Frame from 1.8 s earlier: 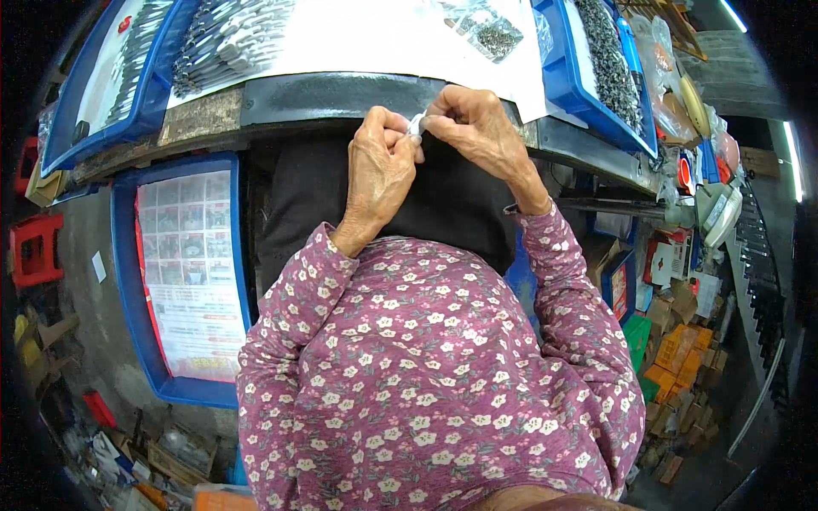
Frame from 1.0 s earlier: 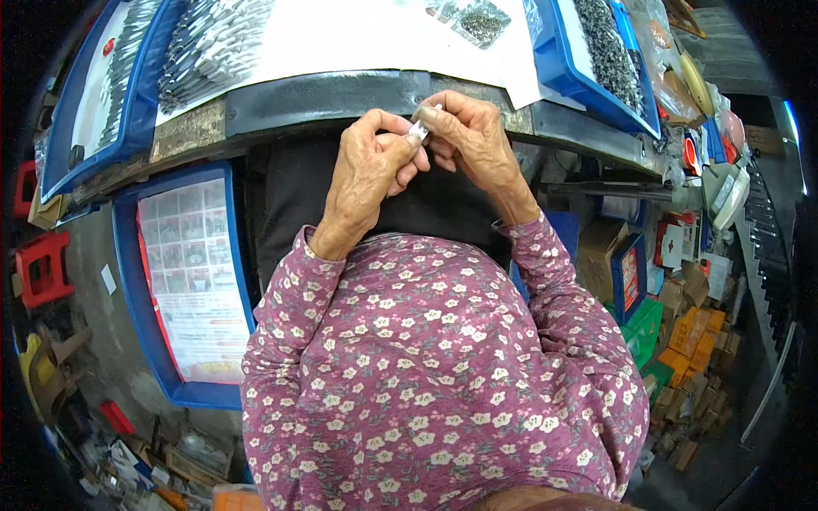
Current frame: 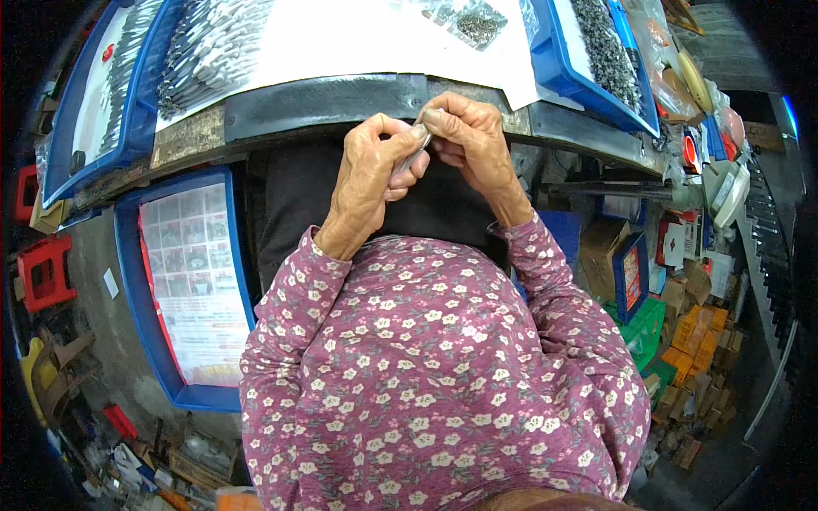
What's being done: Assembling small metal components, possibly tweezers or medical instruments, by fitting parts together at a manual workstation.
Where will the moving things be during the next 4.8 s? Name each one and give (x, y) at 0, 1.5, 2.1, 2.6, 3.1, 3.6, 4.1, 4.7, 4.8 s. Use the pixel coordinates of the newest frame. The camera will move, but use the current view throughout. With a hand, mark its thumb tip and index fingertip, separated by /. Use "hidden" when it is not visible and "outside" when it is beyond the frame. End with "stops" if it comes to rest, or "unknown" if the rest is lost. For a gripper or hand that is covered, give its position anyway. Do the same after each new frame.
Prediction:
assembled metal compass with white head: (412, 151) (347, 91) outside outside hidden hidden hidden hidden hidden
left hand: (417, 127)/(412, 141) (354, 92)/(354, 85) (328, 71)/(325, 53) (335, 77)/(337, 64) (284, 83)/(290, 73) (107, 100)/(110, 89) (127, 106)/(130, 79) (123, 108)/(120, 104) (121, 111)/(118, 107)
right hand: (432, 112)/(421, 122) (378, 101)/(354, 75) outside outside outside outside (374, 11)/(367, 7) (509, 30)/(505, 22) (523, 24)/(517, 17)

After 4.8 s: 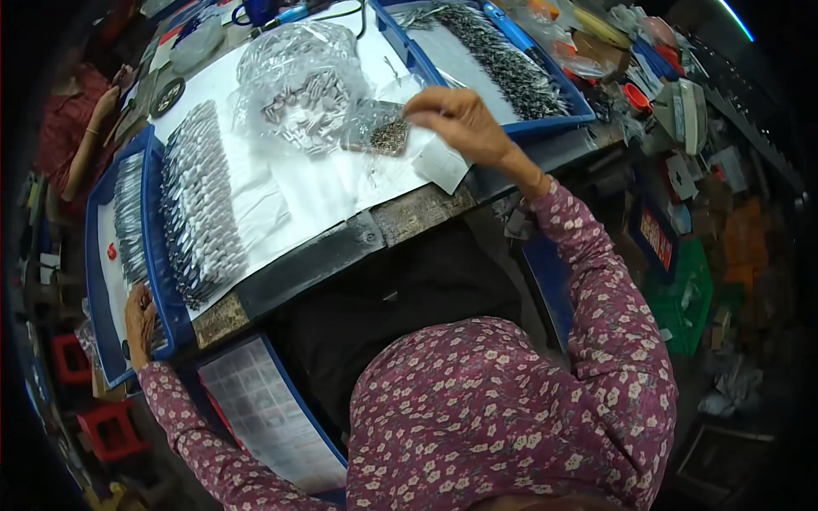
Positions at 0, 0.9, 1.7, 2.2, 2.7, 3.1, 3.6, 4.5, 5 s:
pointed silver compass leg: hidden hidden (275, 285) (323, 283) (342, 296) (347, 294) (348, 292) (350, 293) (342, 245)
metal compass leg with lead holder: hidden (452, 72) (393, 132) (346, 276) (349, 291) (353, 292) (354, 290) (355, 295) (347, 244)
left hand: (149, 299)/(145, 297) (128, 311)/(122, 309) (272, 291)/(259, 283) (308, 270)/(318, 265) (323, 269)/(328, 270) (329, 267)/(333, 269) (333, 265)/(336, 265) (351, 270)/(358, 271) (348, 249)/(342, 250)
right hand: (414, 119)/(407, 115) (458, 89)/(459, 78) (395, 144)/(390, 142) (345, 289)/(346, 282) (341, 289)/(320, 250) (344, 287)/(322, 249) (341, 285)/(324, 247) (356, 260)/(348, 257) (348, 225)/(342, 222)

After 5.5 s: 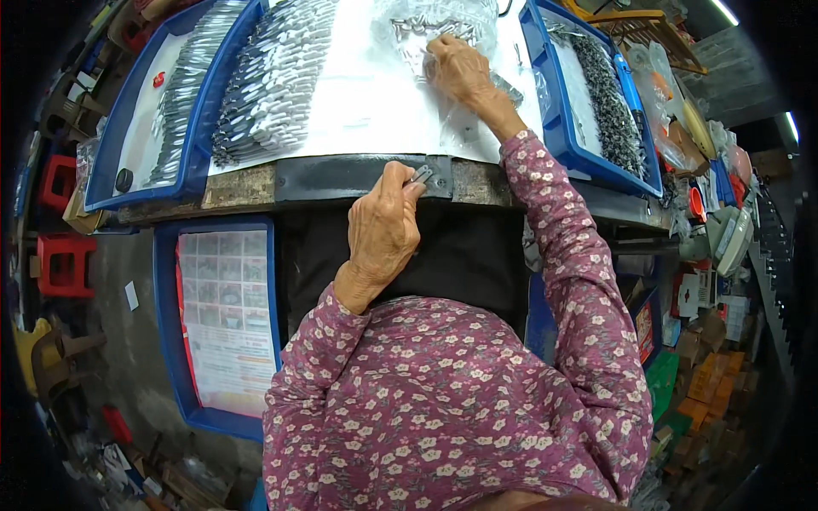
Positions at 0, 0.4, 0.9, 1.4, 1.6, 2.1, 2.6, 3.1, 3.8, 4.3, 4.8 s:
pointed silver compass leg: (417, 176) (414, 177) (400, 174) (405, 178) (407, 181) (410, 198) (405, 238) hidden hidden hidden hidden
metal compass leg with lead holder: (421, 179) (418, 179) (404, 176) (408, 180) (410, 183) (412, 200) (408, 240) hidden hidden hidden hidden
white plastic compass head: hidden (431, 59) (435, 111) (431, 164) (433, 169) (427, 191) (423, 233) (434, 301) (432, 316) stops
left hand: (417, 184)/(408, 182) (413, 185)/(405, 182) (400, 182)/(393, 178) (405, 184)/(399, 182) (408, 188)/(402, 186) (413, 203)/(404, 199) (412, 242)/(404, 231) (423, 308)/(414, 301) (429, 321)/(418, 314) (429, 324)/(421, 315) (432, 325)/(425, 316)
right hand: (433, 63)/(435, 55) (440, 64)/(439, 53) (445, 115)/(442, 103) (452, 162)/(442, 155) (454, 169)/(444, 163) (454, 190)/(436, 185) (436, 241)/(428, 221) (442, 309)/(441, 297) (439, 322)/(444, 315) stops

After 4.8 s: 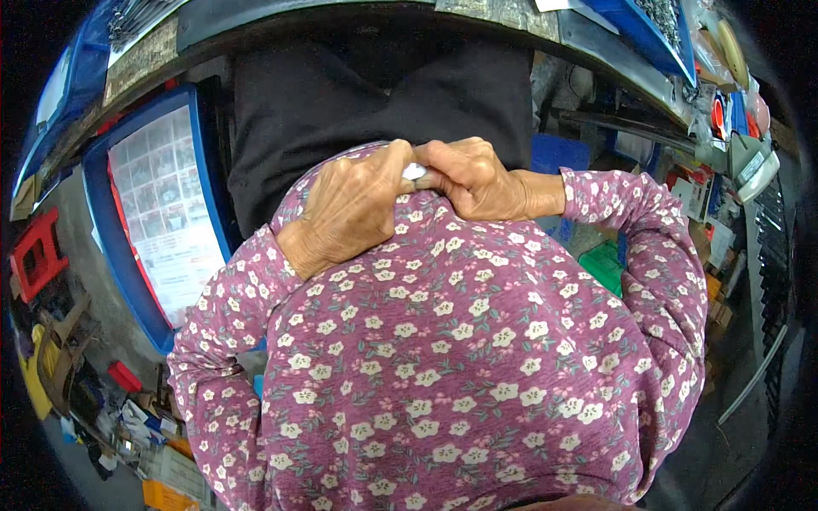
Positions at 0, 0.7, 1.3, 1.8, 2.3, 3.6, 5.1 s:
pointed silver compass leg: hidden hidden hidden hidden hidden outside (386, 5)
metal compass leg with lead holder: hidden hidden hidden hidden hidden outside (391, 8)
white plastic compass head: (414, 171) (414, 162) (419, 153) (409, 95) (401, 52) outside outside
left hand: (411, 180)/(399, 166) (402, 172)/(392, 163) (401, 159)/(395, 158) (393, 109)/(381, 102) (386, 62)/(378, 60) outside outside
right hand: (424, 181)/(424, 170) (418, 173)/(416, 154) (425, 162)/(417, 147) (505, 1)/(494, 2) outside outside outside

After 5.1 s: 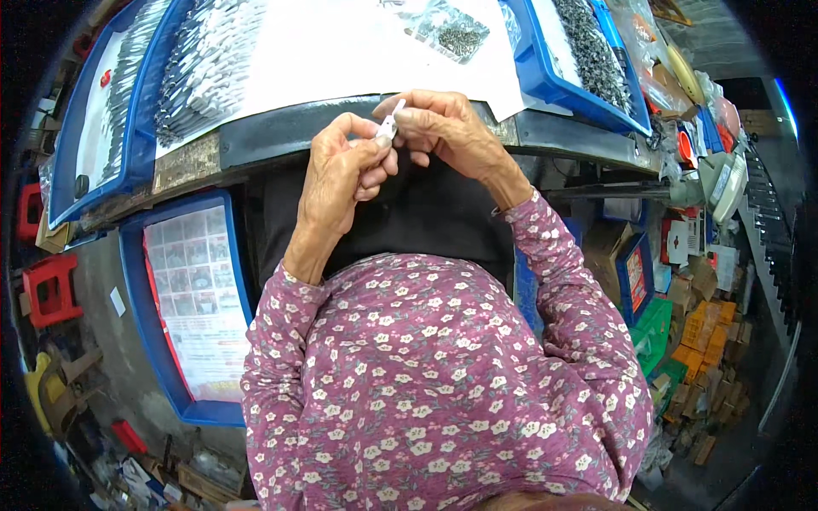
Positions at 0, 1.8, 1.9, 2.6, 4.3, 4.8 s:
pointed silver compass leg: (377, 146) (373, 166) (374, 165) hidden hidden hidden
metal compass leg with lead holder: (381, 148) (377, 168) (378, 168) hidden hidden hidden
white plastic compass head: (389, 125) (391, 133) (391, 133) (398, 135) (393, 146) (392, 147)
left hand: (383, 136)/(380, 138) (384, 134)/(382, 154) (384, 135)/(381, 154) (393, 143)/(382, 155) (389, 154)/(381, 163) (390, 155)/(380, 165)
right hand: (404, 116)/(381, 116) (402, 121)/(389, 131) (401, 122)/(389, 131) (476, 46)/(471, 40) (462, 41)/(461, 41) (465, 40)/(463, 42)

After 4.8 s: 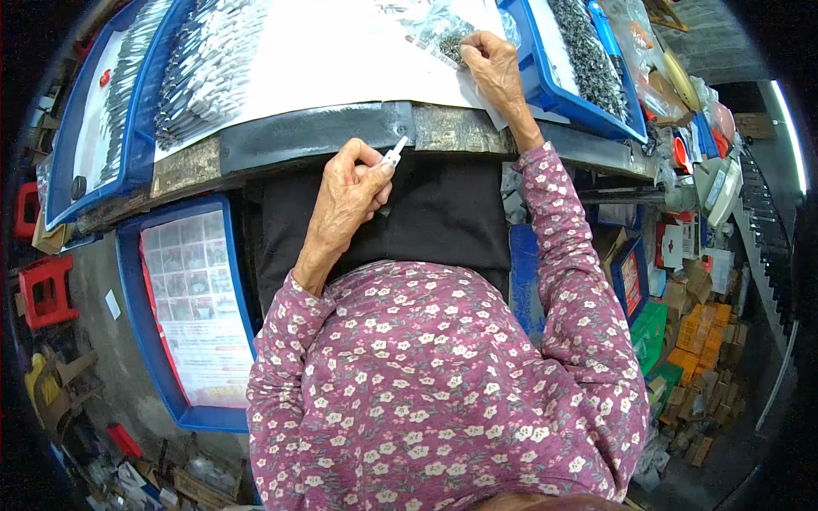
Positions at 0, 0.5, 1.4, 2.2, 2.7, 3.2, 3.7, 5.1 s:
white plastic compass head: (394, 155) (396, 158) (396, 156) (386, 131) (379, 115) (369, 112) (380, 115) (395, 122)
tiny metal screw: hidden hidden (468, 46) (382, 142) (387, 130) (380, 101) hidden hidden
right hand: (466, 48)/(463, 50) (465, 53)/(460, 54) (469, 50)/(467, 51) (395, 145)/(390, 140) (394, 129)/(390, 128) (396, 107)/(390, 99) (395, 118)/(388, 92) (399, 122)/(393, 103)

